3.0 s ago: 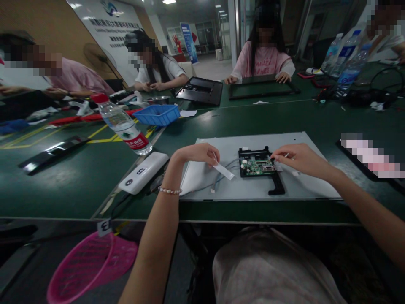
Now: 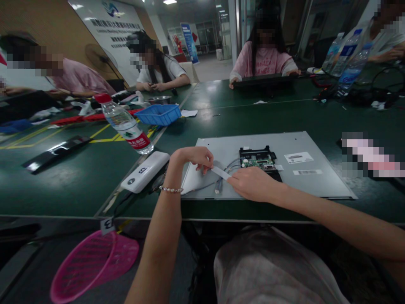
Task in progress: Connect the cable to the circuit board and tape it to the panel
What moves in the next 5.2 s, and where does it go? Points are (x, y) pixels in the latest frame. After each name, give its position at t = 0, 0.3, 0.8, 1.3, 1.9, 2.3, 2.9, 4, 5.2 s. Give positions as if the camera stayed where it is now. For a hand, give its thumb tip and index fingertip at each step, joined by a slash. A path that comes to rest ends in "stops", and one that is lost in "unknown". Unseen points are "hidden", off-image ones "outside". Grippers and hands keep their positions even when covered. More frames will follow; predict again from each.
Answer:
long white tape strip: (221, 172) (221, 172) (224, 174) (218, 164) (217, 157) stops
short white tape strip: (279, 167) (279, 167) (279, 167) (279, 167) (279, 167) (279, 167) (279, 167) (290, 153) (296, 171)
left hand: (212, 169)/(208, 170) (211, 168)/(206, 170) (221, 160)/(216, 164) (212, 157)/(214, 158) (210, 143)/(210, 143) (214, 143)/(213, 146) (219, 142)/(221, 141) (222, 142)/(226, 132) (250, 171)/(254, 145)
right hand: (234, 184)/(234, 186) (234, 184)/(234, 185) (229, 203)/(230, 203) (230, 195)/(230, 195) (250, 150)/(248, 146) (253, 142)/(248, 143) (278, 143)/(269, 145) (292, 151)/(289, 147) (255, 140)/(255, 143)

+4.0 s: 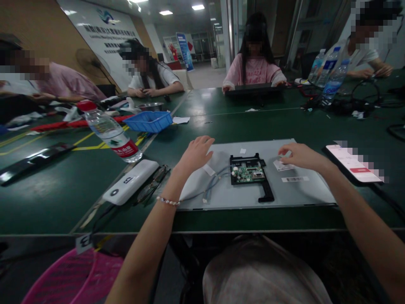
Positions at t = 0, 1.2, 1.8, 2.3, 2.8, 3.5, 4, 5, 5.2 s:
short white tape strip: (278, 162) (285, 180) (285, 180) (285, 180) (285, 180) (285, 180) (285, 180) (276, 165) (278, 167)
small white tape piece: (243, 151) (244, 153) (244, 154) (245, 156) (245, 156) (247, 157) (251, 156) stops
left hand: (213, 152)/(216, 141) (240, 181)/(244, 154) (241, 182)/(244, 155) (241, 181)/(243, 156) (241, 181)/(242, 156) (241, 181)/(243, 156) (242, 179)/(244, 153) (256, 172)/(261, 157) (257, 173)/(262, 161)
right hand: (281, 159)/(278, 156) (245, 149)/(246, 152) (245, 150)/(247, 153) (253, 158)/(251, 160) (253, 158)/(250, 160) (251, 158)/(248, 159) (275, 151)/(271, 151) (276, 162)/(274, 164) (276, 162)/(272, 163)

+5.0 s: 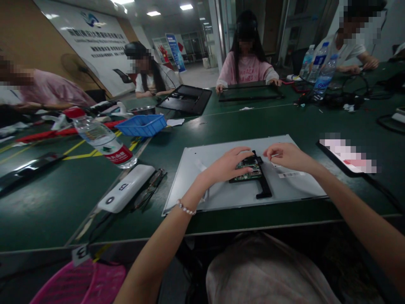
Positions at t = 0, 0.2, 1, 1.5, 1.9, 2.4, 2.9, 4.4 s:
long white tape strip: (201, 165) (201, 165) (201, 165) (201, 165) (201, 165) (201, 165) (201, 165) (210, 173)
short white tape strip: (272, 162) (274, 164) (268, 167) (267, 170) (267, 171) (267, 171) (267, 171) hidden
left hand: (252, 170)/(256, 155) (253, 171)/(258, 159) (252, 178)/(261, 167) (252, 182)/(267, 169) (252, 182)/(267, 175) (252, 182)/(266, 174) (248, 177)/(264, 165) (206, 169)/(206, 166)
right hand: (272, 159)/(270, 162) (272, 159)/(268, 160) (270, 166)/(264, 166) (268, 172)/(264, 169) (269, 172)/(265, 170) (270, 172)/(267, 172) (268, 167)/(265, 168) (238, 173)/(228, 172)

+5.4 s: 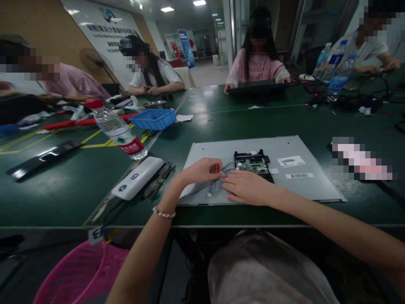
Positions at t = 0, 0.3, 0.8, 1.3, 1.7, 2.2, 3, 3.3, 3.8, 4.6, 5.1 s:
long white tape strip: (222, 175) (224, 178) (225, 178) (223, 176) (224, 177) (215, 168) (212, 166) (212, 167) hidden hidden hidden
short white tape strip: (274, 171) (274, 171) (274, 171) (274, 171) (274, 171) (275, 169) (288, 176) stops
small white tape piece: (253, 152) (253, 152) (253, 152) (253, 152) (253, 152) (253, 152) (253, 152) (255, 150) (260, 149) (269, 148) (265, 146)
left hand: (222, 176)/(221, 174) (221, 172)/(219, 174) (217, 170)/(215, 173) (219, 163)/(222, 156) (219, 169)/(220, 170) (210, 160)/(214, 160) (206, 152)/(210, 152) (206, 152)/(211, 152) (241, 146)/(242, 147) (239, 180)/(246, 148) (236, 183)/(243, 149)
right hand: (227, 197)/(225, 189) (226, 213)/(230, 195) (231, 207)/(238, 198) (243, 173)/(239, 173) (266, 149)/(261, 149) (279, 169)/(273, 167) (278, 151)/(274, 145) (256, 154)/(253, 148) (256, 152)/(253, 153) (270, 150)/(266, 147) (268, 147)/(266, 148)

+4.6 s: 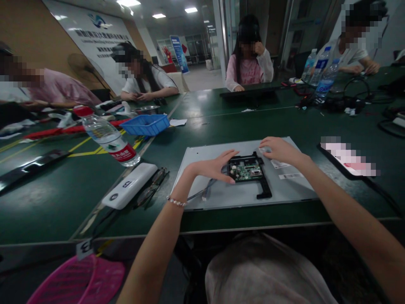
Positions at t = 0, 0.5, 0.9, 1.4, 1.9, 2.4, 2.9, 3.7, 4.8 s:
short white tape strip: (282, 177) (282, 177) (282, 177) (282, 177) (282, 177) (282, 177) (282, 177) (282, 177) (269, 165)
small white tape piece: (262, 150) (258, 148) (256, 146) (255, 147) (243, 151) (236, 154) stops
left hand: (234, 183)/(239, 152) (231, 186)/(237, 152) (232, 183)/(235, 152) (233, 184)/(236, 153) (235, 186)/(234, 151) (235, 187)/(236, 152) (236, 187)/(236, 152) (236, 185)/(235, 152) (245, 181)/(245, 148)
right hand: (264, 152)/(259, 150) (261, 149)/(260, 151) (262, 149)/(257, 150) (260, 149)/(257, 151) (245, 150)/(242, 151) (238, 157)/(235, 159) (238, 157)/(235, 159) (279, 156)/(274, 154) (271, 165)/(266, 164)

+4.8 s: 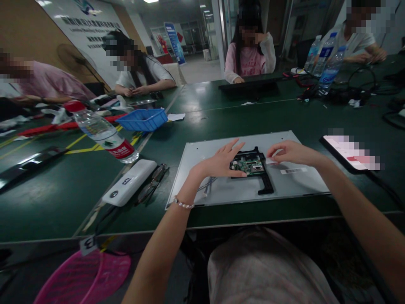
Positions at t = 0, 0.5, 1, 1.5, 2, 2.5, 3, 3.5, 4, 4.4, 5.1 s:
long white tape strip: hidden (208, 166) (208, 166) (208, 166) (208, 166) (208, 166) (208, 166) (208, 166) (207, 167) (214, 171) (214, 177)
left hand: (246, 178)/(246, 143) (260, 178)/(267, 163) (260, 177)/(269, 168) (259, 177)/(269, 169) (259, 177)/(267, 170) (258, 176)/(269, 169) (258, 177)/(269, 169) (215, 152)/(218, 142) (204, 160)/(207, 158) (207, 164)/(209, 164) (214, 174)/(215, 172)
right hand: (272, 161)/(267, 159) (273, 163)/(264, 160) (271, 167)/(263, 163) (273, 166)/(263, 164) (274, 166)/(268, 169) (276, 165)/(270, 169) (273, 159)/(268, 161) (269, 155)/(262, 156) (265, 159)/(257, 158) (257, 162)/(248, 157) (224, 197)/(216, 186)

